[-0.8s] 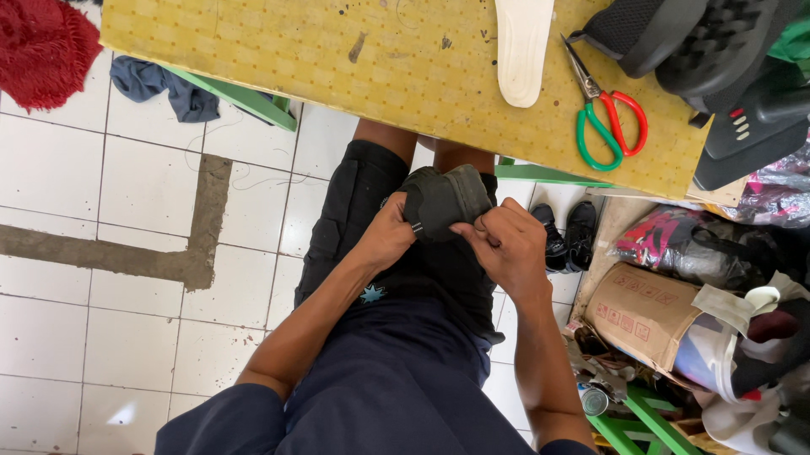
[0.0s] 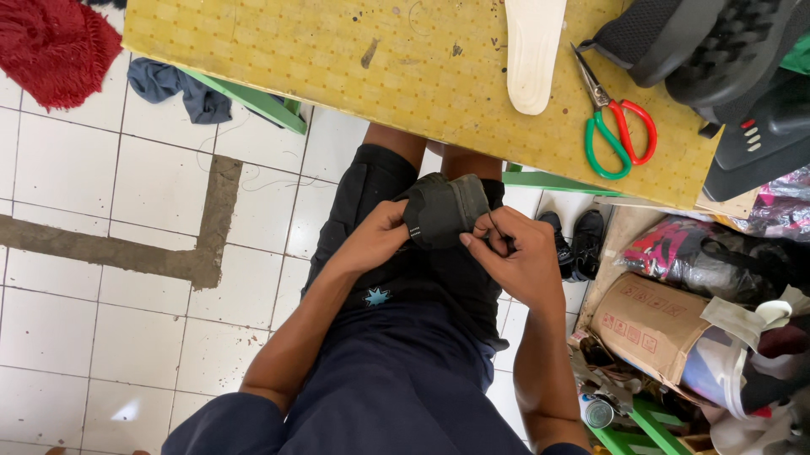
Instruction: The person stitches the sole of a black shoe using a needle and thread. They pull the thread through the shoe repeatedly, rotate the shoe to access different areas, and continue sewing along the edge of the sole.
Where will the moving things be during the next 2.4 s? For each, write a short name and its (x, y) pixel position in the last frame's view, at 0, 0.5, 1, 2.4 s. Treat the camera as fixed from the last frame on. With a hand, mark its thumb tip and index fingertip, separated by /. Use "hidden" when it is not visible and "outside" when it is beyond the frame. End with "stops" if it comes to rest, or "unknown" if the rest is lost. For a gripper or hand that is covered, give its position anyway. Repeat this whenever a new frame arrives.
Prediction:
stitching awl needle: (497, 234) (501, 233) (517, 241) (500, 245)
left hand: (431, 225)/(440, 236) (273, 171)/(279, 175) (452, 220)/(463, 213) (437, 227)/(451, 224)
right hand: (464, 240)/(479, 244) (468, 236)/(478, 239) (491, 246)/(485, 228) (488, 234)/(481, 225)

